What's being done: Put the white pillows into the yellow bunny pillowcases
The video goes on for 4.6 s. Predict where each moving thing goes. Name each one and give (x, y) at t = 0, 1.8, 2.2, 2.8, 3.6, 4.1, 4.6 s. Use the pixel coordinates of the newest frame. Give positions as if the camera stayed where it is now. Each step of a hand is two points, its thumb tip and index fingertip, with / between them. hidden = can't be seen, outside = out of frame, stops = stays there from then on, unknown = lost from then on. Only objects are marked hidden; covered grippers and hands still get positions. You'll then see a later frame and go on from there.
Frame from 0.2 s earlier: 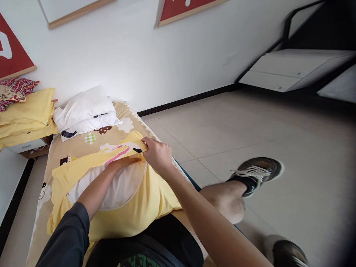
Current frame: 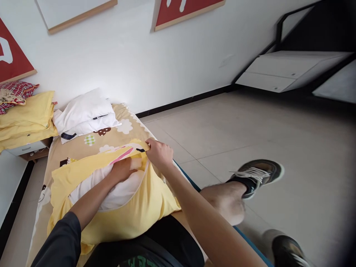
yellow bunny pillowcase: (120, 217) (123, 201) (124, 200) (124, 191) (124, 186) (124, 184) (124, 181)
white pillow: hidden (115, 177) (111, 173) (111, 166) (112, 167) (111, 166) (110, 164)

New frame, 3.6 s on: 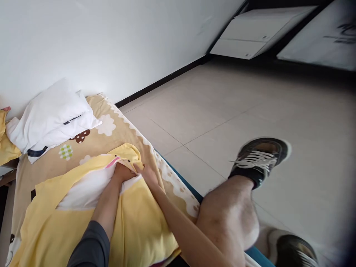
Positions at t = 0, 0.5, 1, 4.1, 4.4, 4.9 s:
yellow bunny pillowcase: (111, 225) (111, 216) (110, 220) outside outside (104, 242)
white pillow: (95, 190) (91, 193) (87, 196) (89, 208) (93, 209) (102, 194)

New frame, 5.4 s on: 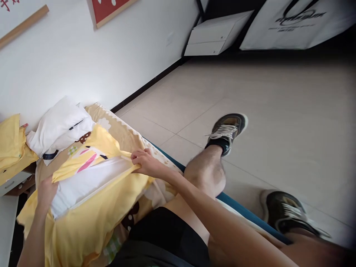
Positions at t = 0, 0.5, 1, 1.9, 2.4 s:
yellow bunny pillowcase: (95, 204) (82, 227) (64, 195) stops
white pillow: (89, 184) (81, 202) (78, 206) (79, 210) (78, 210)
left hand: (56, 181)/(58, 182) (69, 206)/(78, 196) (117, 192)/(120, 185) (119, 196)/(120, 176) (122, 190)/(127, 181)
right hand: (129, 171)/(136, 170) (115, 183)/(116, 186) (131, 179)/(128, 184) (131, 185)/(137, 193) (132, 185)/(135, 192)

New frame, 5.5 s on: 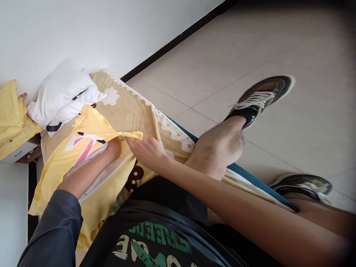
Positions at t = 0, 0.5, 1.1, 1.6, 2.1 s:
white pillow: (89, 165) (86, 168) (89, 167) (90, 170) (89, 178)
left hand: (127, 147)/(124, 141) (122, 143)/(125, 135) (131, 156)/(133, 147) (133, 153)/(138, 153) (133, 157)/(135, 144)
right hand: (140, 146)/(130, 139) (142, 146)/(132, 136) (146, 146)/(132, 135) (148, 152)/(135, 140) (152, 152)/(136, 140)

